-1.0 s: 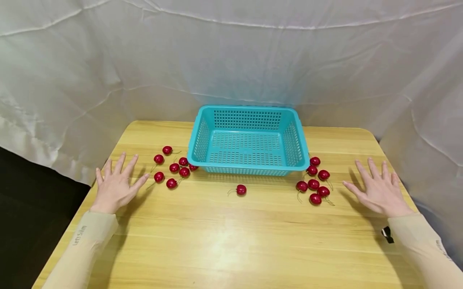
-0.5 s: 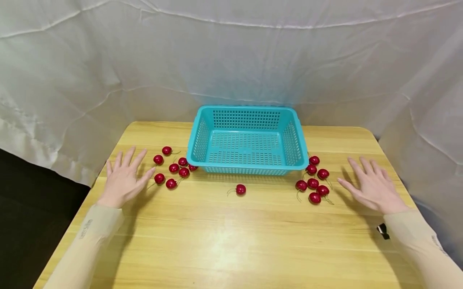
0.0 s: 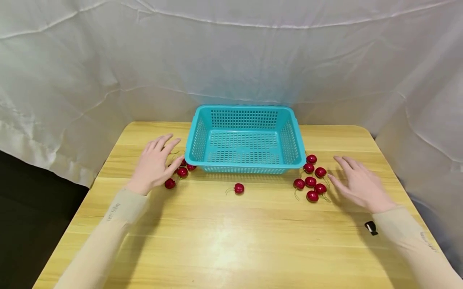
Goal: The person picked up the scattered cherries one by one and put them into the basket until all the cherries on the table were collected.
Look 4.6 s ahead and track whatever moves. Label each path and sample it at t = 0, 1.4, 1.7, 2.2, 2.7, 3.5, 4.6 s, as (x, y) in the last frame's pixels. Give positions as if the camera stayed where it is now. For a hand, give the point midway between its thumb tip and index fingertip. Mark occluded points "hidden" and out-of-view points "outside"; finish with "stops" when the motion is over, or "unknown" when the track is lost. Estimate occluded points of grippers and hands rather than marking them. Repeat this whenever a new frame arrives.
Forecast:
red cherry: (239, 189) (239, 189) (239, 189) hidden hidden (235, 195) (248, 159)
left hand: (183, 149) (194, 140) stops
right hand: (332, 166) (243, 188) (237, 189) (235, 195) (236, 200) (234, 200) (243, 163)

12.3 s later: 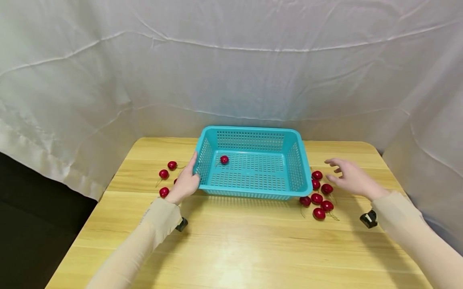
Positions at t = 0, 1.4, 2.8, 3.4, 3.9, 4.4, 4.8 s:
red cherry: (327, 189) (326, 190) (332, 194) (334, 188) (336, 174) (331, 159) (314, 150)
right hand: (326, 170) (326, 195) (328, 199) (329, 194) (330, 180) (324, 163) (306, 153)

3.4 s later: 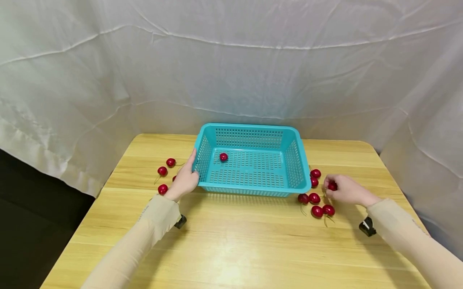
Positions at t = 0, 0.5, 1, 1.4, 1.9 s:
red cherry: (332, 185) (334, 172) (329, 156) (312, 147) (286, 137)
right hand: (327, 191) (328, 178) (322, 161) (305, 151) (278, 141)

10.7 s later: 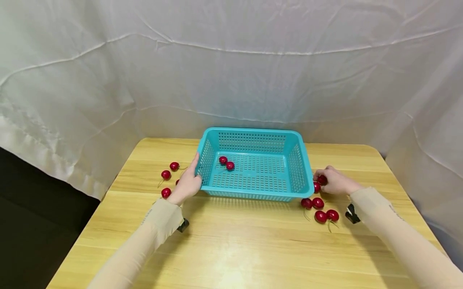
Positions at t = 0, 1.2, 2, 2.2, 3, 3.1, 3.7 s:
red cherry: (322, 180) (331, 178) (332, 163) (331, 157) (306, 139) (301, 137) hidden
right hand: (320, 185) (329, 183) (328, 167) (325, 161) (299, 140) (295, 139) unknown

